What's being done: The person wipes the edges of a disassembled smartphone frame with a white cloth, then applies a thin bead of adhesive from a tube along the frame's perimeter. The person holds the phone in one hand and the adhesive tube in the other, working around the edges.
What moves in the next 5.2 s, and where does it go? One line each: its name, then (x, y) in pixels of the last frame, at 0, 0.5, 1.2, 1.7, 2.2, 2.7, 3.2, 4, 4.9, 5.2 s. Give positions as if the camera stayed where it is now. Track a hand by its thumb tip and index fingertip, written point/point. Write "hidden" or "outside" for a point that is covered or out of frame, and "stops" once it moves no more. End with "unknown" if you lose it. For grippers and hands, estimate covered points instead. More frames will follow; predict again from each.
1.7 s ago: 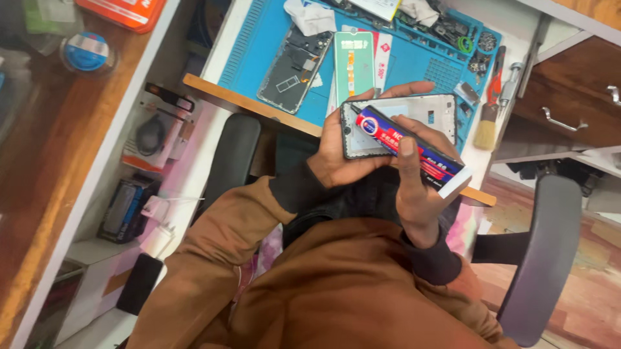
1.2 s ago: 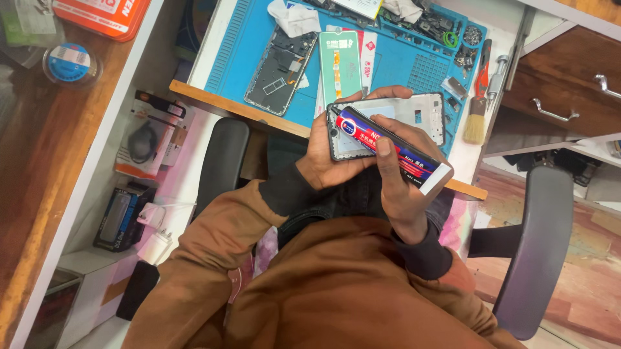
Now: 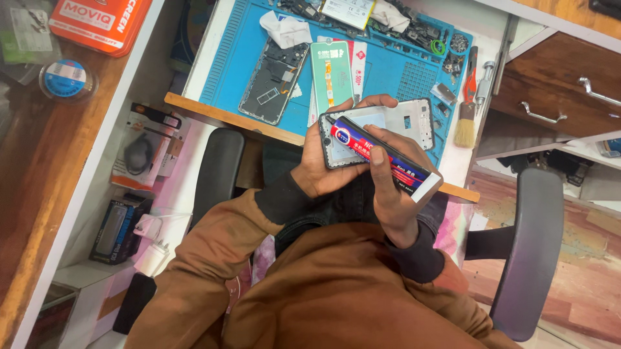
right hand: (375, 147)/(377, 129) (375, 147)/(378, 130) (378, 147)/(380, 130) (377, 146)/(379, 130) (376, 147)/(378, 130) (379, 148)/(380, 130) (382, 146)/(385, 129) (385, 145)/(386, 128) stops

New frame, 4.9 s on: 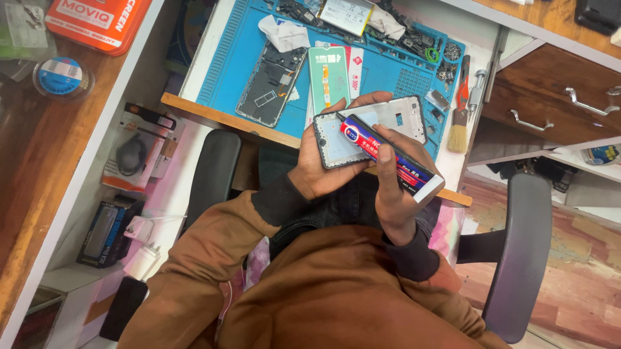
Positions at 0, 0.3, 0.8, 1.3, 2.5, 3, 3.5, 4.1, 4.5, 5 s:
red and blue adhesive tube: (390, 155) (391, 155) (392, 156) (395, 153) (402, 151) (402, 152) (401, 153) (403, 152) (404, 152) (408, 151)
right hand: (384, 146)/(385, 130) (384, 146)/(386, 130) (385, 145)/(386, 129) (388, 143)/(388, 128) (396, 141)/(397, 126) (395, 142)/(395, 128) (396, 143)/(397, 127) (397, 142)/(397, 127) (400, 141)/(399, 128) (403, 141)/(404, 127)

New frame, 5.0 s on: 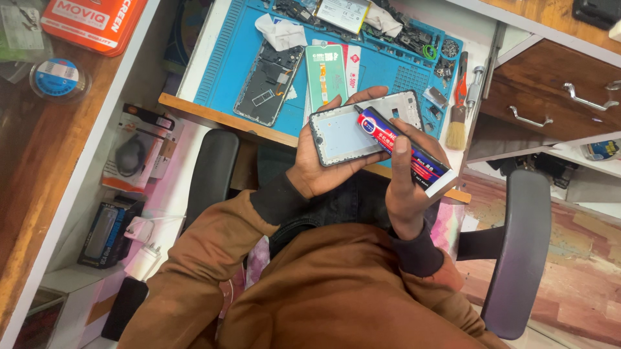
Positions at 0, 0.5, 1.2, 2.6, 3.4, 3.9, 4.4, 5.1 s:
red and blue adhesive tube: (406, 148) (405, 150) (407, 151) (415, 148) (423, 149) stops
left hand: (335, 94)/(381, 93) (336, 93)/(386, 87) (336, 93)/(387, 87) stops
right hand: (400, 138)/(401, 124) (400, 138)/(401, 125) (403, 139)/(403, 125) (411, 137)/(413, 122) (420, 137)/(422, 124) (417, 140)/(419, 126) (421, 139)/(423, 127) (422, 138)/(425, 126)

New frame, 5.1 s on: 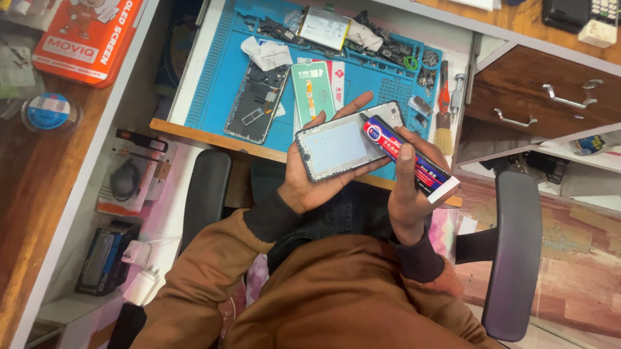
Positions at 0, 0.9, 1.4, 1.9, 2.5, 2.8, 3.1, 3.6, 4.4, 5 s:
red and blue adhesive tube: (409, 157) (411, 158) (409, 160) (414, 158) (414, 159) (414, 159) (415, 159) (421, 158) stops
right hand: (405, 147)/(407, 134) (406, 145)/(406, 133) (405, 146)/(405, 134) (409, 145)/(410, 133) (411, 146)/(411, 134) (412, 146)/(412, 134) (412, 146)/(411, 132) (415, 144)/(417, 132) stops

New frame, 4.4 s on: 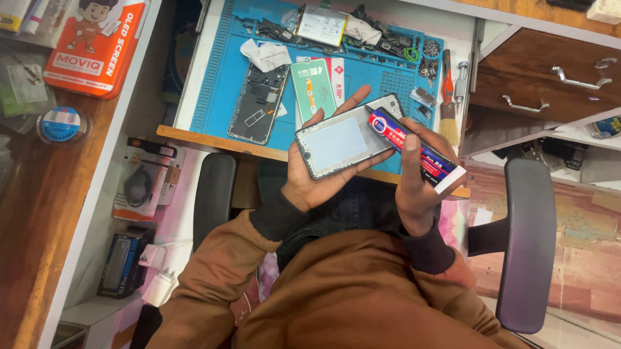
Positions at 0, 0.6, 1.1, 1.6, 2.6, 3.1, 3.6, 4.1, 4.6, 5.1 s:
red and blue adhesive tube: (415, 148) (420, 148) (421, 148) (424, 148) (422, 148) (428, 147) (430, 147) (425, 150) (438, 147) (437, 148)
right hand: (410, 135)/(411, 122) (414, 134)/(415, 122) (416, 136)/(417, 124) (420, 135)/(420, 123) (418, 134)/(419, 122) (424, 133)/(426, 121) (427, 134)/(429, 122) (422, 136)/(425, 124) (435, 134)/(436, 122) (432, 134)/(434, 122)

